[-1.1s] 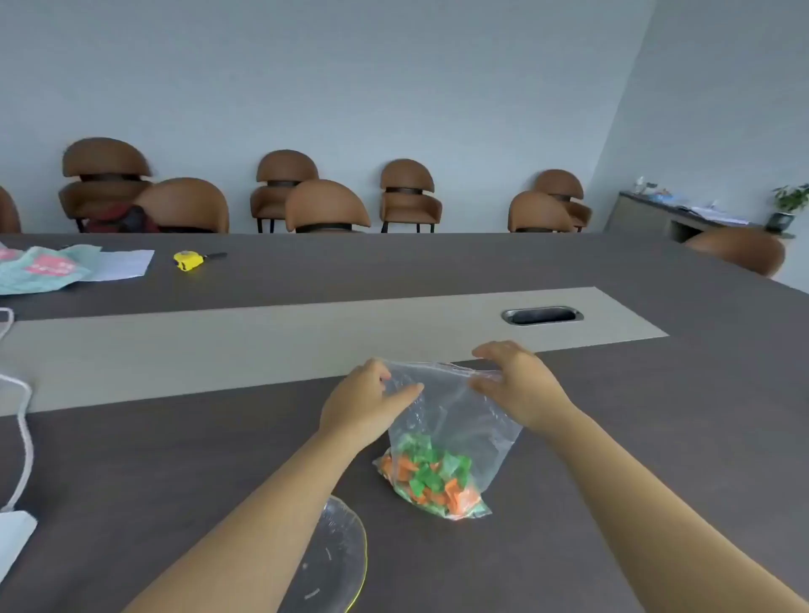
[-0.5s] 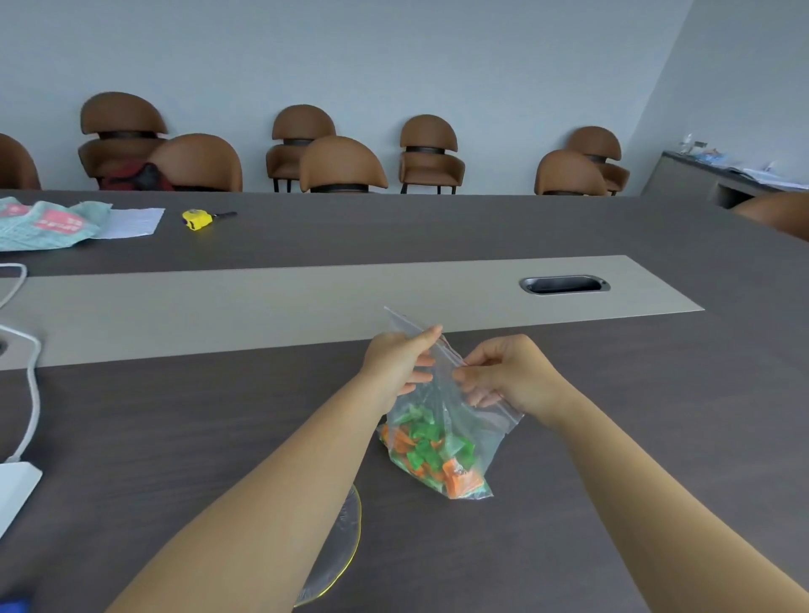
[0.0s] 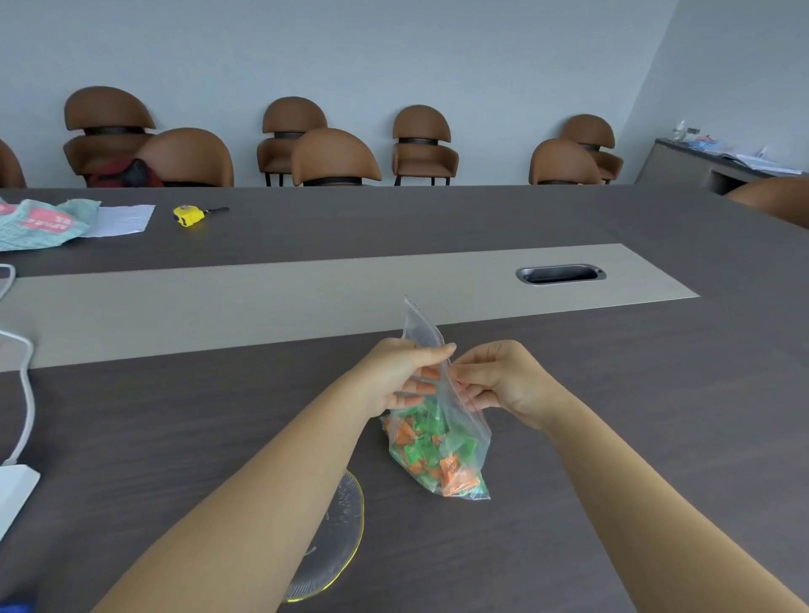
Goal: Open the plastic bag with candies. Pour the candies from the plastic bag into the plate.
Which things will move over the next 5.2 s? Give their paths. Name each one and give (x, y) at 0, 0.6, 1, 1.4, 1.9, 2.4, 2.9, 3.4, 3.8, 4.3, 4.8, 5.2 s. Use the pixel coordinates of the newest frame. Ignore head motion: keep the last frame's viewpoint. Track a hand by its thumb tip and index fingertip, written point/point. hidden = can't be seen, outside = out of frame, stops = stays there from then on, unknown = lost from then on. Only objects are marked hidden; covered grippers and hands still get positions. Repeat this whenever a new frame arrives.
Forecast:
clear plastic zip bag: (437, 411) (440, 412) (444, 406) (446, 402) (439, 404) (435, 415) (428, 417) (347, 478) (295, 545) (293, 565) (289, 596) (284, 600)
green and orange wrapped candies: (434, 451) (433, 451) (436, 451) (433, 450) (437, 460) (436, 453) (443, 510) (370, 558) (334, 577) (337, 578) (330, 597) (334, 572)
left hand: (457, 347)/(450, 359) (450, 374)/(454, 372) (449, 359)/(454, 361) (438, 353)/(440, 360) (399, 376)/(405, 352) (406, 345)/(404, 350) (388, 407)/(398, 391) (297, 467)/(296, 511) (249, 529)/(259, 568) outside/(254, 594) outside outside
right hand: (443, 372)/(446, 379) (443, 367)/(455, 384) (467, 362)/(470, 370) (478, 355)/(484, 362) (499, 321)/(497, 332) (468, 383)/(460, 387) (490, 289)/(478, 310) (410, 387)/(387, 409) (363, 567)/(359, 552) outside/(366, 577) outside outside

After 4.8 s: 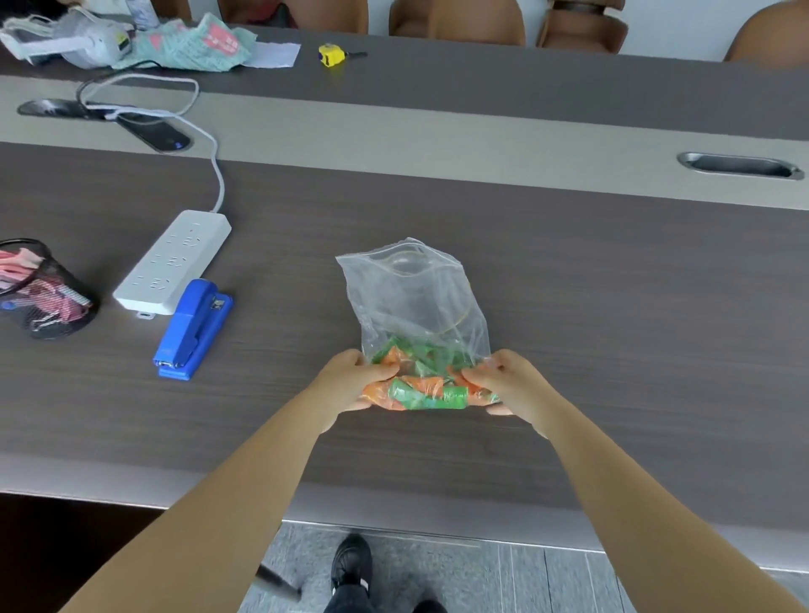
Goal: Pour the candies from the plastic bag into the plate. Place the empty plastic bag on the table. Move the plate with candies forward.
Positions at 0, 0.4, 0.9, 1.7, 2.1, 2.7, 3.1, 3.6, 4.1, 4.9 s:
clear plastic zip bag: (418, 325) (424, 308) (430, 291) (422, 237) (424, 215) (427, 176) (514, 119) (593, 292) (601, 310) (601, 310)
green and orange wrapped candies: (426, 379) (437, 355) (436, 320) (426, 283) (421, 277) (416, 291) (416, 291) (416, 291) (416, 291) (416, 266)
gold-rimmed glass plate: (413, 301) (413, 301) (413, 301) (413, 301) (413, 301) (413, 301) (413, 301) (413, 301) (413, 301) (415, 265)
left hand: (399, 368)/(389, 368) (404, 359)/(408, 350) (396, 283)/(395, 296) (382, 202)/(374, 201) (382, 168)/(369, 163) (381, 106)/(366, 97) (460, 101)/(462, 79) (555, 335)/(553, 323) (445, 304)/(430, 280) (371, 277)/(377, 268)
right hand: (464, 373)/(474, 382) (472, 344)/(480, 361) (488, 291)/(488, 308) (487, 200)/(494, 195) (490, 152)/(498, 150) (505, 98)/(519, 83) (592, 88)/(618, 57) (661, 357)/(665, 350) (567, 310)/(564, 286) (457, 290)/(452, 281)

